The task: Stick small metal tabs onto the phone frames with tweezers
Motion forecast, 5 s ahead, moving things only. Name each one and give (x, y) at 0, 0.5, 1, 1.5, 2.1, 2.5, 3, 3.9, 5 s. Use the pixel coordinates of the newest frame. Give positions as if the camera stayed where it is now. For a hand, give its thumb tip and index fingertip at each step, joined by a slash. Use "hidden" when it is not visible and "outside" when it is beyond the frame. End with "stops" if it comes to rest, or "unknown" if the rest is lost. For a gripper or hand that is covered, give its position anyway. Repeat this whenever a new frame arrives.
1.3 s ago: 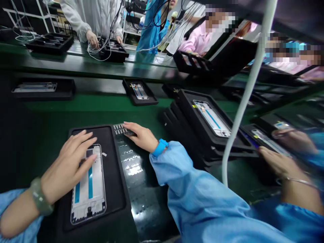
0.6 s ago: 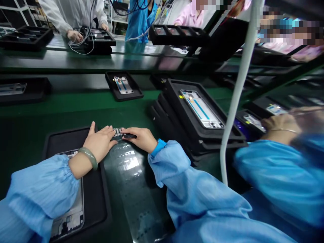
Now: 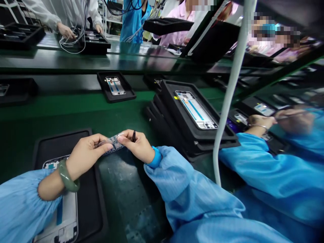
black tweezers: (134, 136) (132, 140) (134, 137) (132, 137) (130, 141) (131, 139) (132, 139) (128, 153) (138, 118)
clear sheet of small metal tabs: (114, 143) (113, 146) (114, 143) (113, 144) (112, 150) (113, 149) (113, 151) (109, 167) (118, 127)
left hand: (114, 144)/(112, 145) (113, 142)/(114, 141) (111, 140)/(112, 143) (111, 142)/(111, 141) (112, 142)/(110, 148) (112, 145)/(115, 147) (115, 147)/(117, 151) (116, 147)/(111, 169) (117, 141)/(123, 133)
right hand: (117, 138)/(119, 141) (116, 139)/(115, 142) (119, 136)/(118, 139) (118, 139)/(114, 140) (115, 144)/(112, 144) (117, 144)/(111, 142) (118, 144)/(113, 145) (115, 159)/(110, 160) (130, 114)/(131, 118)

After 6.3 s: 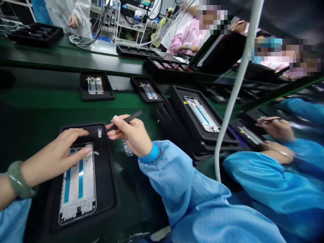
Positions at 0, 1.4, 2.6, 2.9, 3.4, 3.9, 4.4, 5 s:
black tweezers: (126, 121) (91, 138) (89, 131) (86, 135) (85, 136) (82, 137) (78, 134) (84, 135)
small metal tab: (100, 133) (72, 148) hidden hidden hidden hidden hidden hidden
left hand: (89, 151)/(90, 135) (75, 167)/(72, 154) (76, 167)/(77, 152) (76, 167)/(76, 151) (76, 167)/(76, 151) (76, 170)/(76, 151) (76, 171)/(75, 151) (76, 173)/(76, 151)
right hand: (113, 118)/(111, 122) (75, 141)/(80, 141) (77, 135)/(79, 132) (74, 140)/(74, 137) (74, 140)/(74, 138) (73, 140)/(71, 138) (71, 140)/(68, 137) (74, 140)/(74, 138)

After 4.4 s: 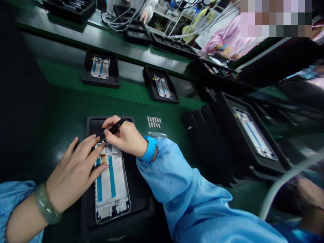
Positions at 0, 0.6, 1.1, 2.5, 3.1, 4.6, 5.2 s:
black tray with phone frame: (112, 175) (112, 175) (112, 175) (112, 175) (112, 175) (100, 111) (123, 82)
black tray with phone frame: (101, 68) (101, 68) (101, 68) (101, 68) (101, 68) hidden (91, 61)
right hand: (106, 132)/(103, 128) (108, 133)/(108, 130) (107, 132)/(107, 132) (105, 134)/(104, 132) (108, 132)/(107, 130) (128, 89)/(131, 88) (136, 86)/(140, 85)

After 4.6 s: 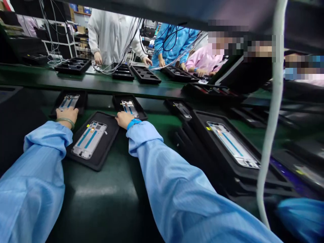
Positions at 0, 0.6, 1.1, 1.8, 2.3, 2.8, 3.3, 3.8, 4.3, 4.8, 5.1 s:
black tweezers: hidden hidden hidden (163, 143) (162, 142) (153, 151) (137, 156) (124, 162) (124, 163) stops
black tray with phone frame: (91, 140) (108, 115) (87, 110) stops
black tray with phone frame: hidden (78, 108) (88, 160) (113, 210) stops
small metal tab: hidden hidden hidden hidden hidden (132, 155) (115, 160) (104, 170) stops
right hand: (115, 118)/(118, 117) (122, 115)/(126, 113) (140, 107)/(139, 121) (151, 141)/(155, 143) (152, 140)/(155, 140) (141, 147)/(143, 146) (126, 156)/(128, 156) (111, 165)/(116, 163) (109, 166)/(115, 165) stops

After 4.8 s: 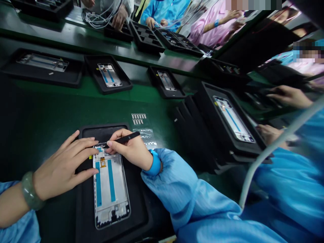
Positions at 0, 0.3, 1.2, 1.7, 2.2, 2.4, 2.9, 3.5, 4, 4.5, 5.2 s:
black tweezers: (123, 139) (123, 140) (121, 132) (118, 137) (116, 136) (113, 135) (113, 133) (117, 134) (116, 135) (114, 131) (117, 134)
left hand: (94, 170)/(100, 153) (93, 165)/(105, 152) (97, 166)/(104, 148) (97, 166)/(104, 147) (97, 165)/(103, 147) (97, 165)/(103, 148) (98, 165)/(103, 147) (97, 165)/(104, 146) (97, 165)/(103, 148) (98, 166)/(105, 147) (99, 166)/(106, 146)
right hand: (106, 142)/(111, 141) (105, 143)/(110, 142) (108, 135)/(110, 131) (107, 139)/(107, 136) (106, 138)/(106, 136) (104, 140)/(103, 137) (103, 138)/(104, 135) (105, 138)/(107, 135) (104, 139)/(105, 137) (103, 136)/(104, 134) (104, 139)/(107, 136)

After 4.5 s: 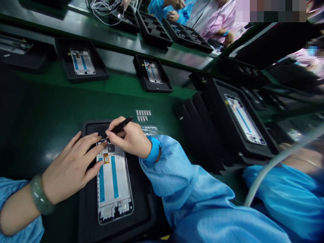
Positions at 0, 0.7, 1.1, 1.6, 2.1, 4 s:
black tweezers: (119, 128) (122, 131) (124, 132) (126, 133) (133, 125) (124, 117)
right hand: (107, 133)/(109, 130) (108, 135)/(112, 132) (111, 135)/(113, 132) (111, 138)/(113, 136) (116, 129)/(118, 126) (115, 118)/(116, 118)

